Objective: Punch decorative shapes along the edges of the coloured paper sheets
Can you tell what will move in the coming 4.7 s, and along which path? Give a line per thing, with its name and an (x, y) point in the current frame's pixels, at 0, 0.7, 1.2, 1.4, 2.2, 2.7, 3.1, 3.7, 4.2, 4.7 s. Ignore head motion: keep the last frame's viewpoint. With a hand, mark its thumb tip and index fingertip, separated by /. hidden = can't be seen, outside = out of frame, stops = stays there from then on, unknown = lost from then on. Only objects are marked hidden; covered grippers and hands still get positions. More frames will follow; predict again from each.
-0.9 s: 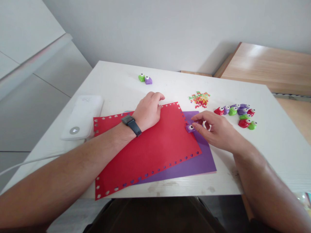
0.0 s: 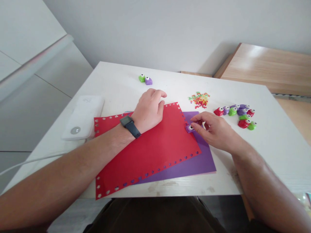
small purple craft punch: (190, 128) hidden hidden hidden (190, 127) (190, 128) (193, 123) (195, 117) (200, 109) (205, 109)
left hand: (162, 102)/(166, 98) (196, 114)/(194, 116) (192, 117)/(192, 117) (192, 118)/(192, 118) (191, 115)/(188, 119) (176, 137)/(172, 126) (176, 140)/(171, 125) (179, 157)/(173, 127) (178, 163)/(174, 132) (178, 163)/(174, 131)
right hand: (193, 125)/(192, 125) (194, 125)/(199, 129) (194, 126)/(197, 131) (194, 126)/(197, 131) (191, 125)/(198, 131) (191, 131)/(190, 125) (194, 127)/(191, 123) (195, 121)/(192, 115) (200, 114)/(198, 108) (207, 110)/(203, 105)

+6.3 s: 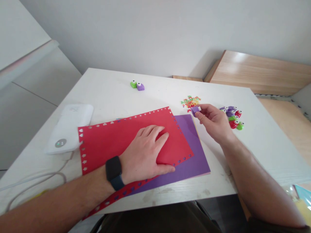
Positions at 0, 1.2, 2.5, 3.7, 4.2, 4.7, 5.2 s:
small purple craft punch: (196, 111) (208, 103) (194, 114) (200, 110) (203, 108) (201, 109) (200, 109)
left hand: (174, 168)/(168, 136) (173, 164)/(168, 137) (168, 151)/(165, 148) stops
right hand: (195, 113)/(194, 109) (208, 105)/(208, 101) (198, 113)/(193, 114) (199, 113)/(200, 109) (202, 111)/(203, 108) (203, 106)/(203, 107) (203, 106)/(201, 107)

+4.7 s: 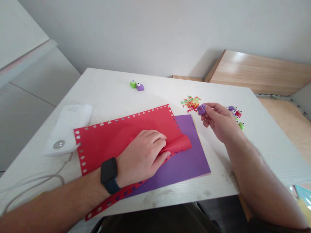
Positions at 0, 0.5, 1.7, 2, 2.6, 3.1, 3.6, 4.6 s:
right hand: (204, 106)/(203, 107) (203, 107)/(201, 107) (198, 110)/(198, 108) (196, 111)/(197, 108) (195, 110)/(197, 109) (195, 109)/(198, 109) (200, 105)/(201, 110) (199, 106)/(199, 112)

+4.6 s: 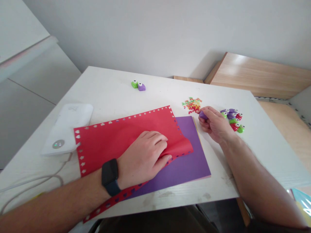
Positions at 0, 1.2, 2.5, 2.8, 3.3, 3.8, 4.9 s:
right hand: (201, 108)/(201, 114) (208, 101)/(202, 114) (196, 111)/(195, 113) (195, 113)/(195, 112) (194, 117)/(195, 111) (197, 116)/(197, 109) (197, 114)/(198, 108)

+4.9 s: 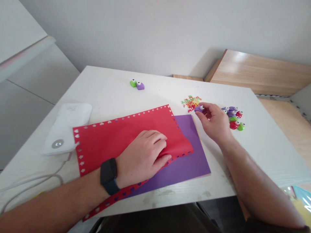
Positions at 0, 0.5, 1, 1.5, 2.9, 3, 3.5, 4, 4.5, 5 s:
small purple craft punch: (199, 109) (196, 113) (194, 115) (191, 116) (197, 111) (198, 111) (195, 111) (196, 110) (194, 108) (193, 106)
red paper sheet with punched edges: (132, 153) (131, 153) (132, 154) (131, 154) (136, 158) stops
left hand: (170, 155)/(165, 151) (170, 154)/(164, 151) (169, 154)/(165, 151) (168, 154)/(166, 149) (199, 109)/(187, 118) (201, 108)/(191, 117) (202, 107)/(195, 113) (202, 107)/(195, 112) (200, 104)/(195, 110) (196, 100)/(194, 106)
right hand: (196, 113)/(197, 106) (199, 109)/(195, 113) (197, 111)/(192, 114) (192, 116)/(190, 111) (194, 115)/(195, 108) (195, 115)/(196, 109) (193, 115)/(195, 114) (193, 113)/(195, 115) (197, 111)/(194, 109) (197, 112)/(193, 103)

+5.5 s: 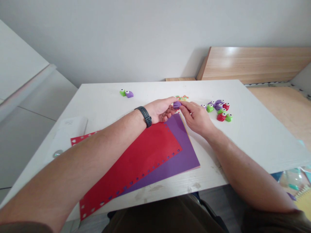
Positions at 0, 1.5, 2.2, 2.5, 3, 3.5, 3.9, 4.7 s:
small purple craft punch: (176, 105) (174, 117) (170, 122) (168, 122) (172, 125) (174, 126) (175, 127) (171, 131)
left hand: (181, 99)/(176, 108) (174, 111)/(171, 114) (168, 123)/(166, 125) (167, 125)/(166, 123) (164, 131)/(163, 125) (162, 168)/(158, 151) (158, 163)/(156, 153) (156, 159)/(154, 151)
right hand: (181, 107)/(176, 104) (172, 119)/(173, 114) (172, 126)/(168, 121) (171, 126)/(168, 120) (174, 130)/(171, 125) (177, 130)/(173, 126) (177, 131)/(173, 128) (176, 134)/(170, 130)

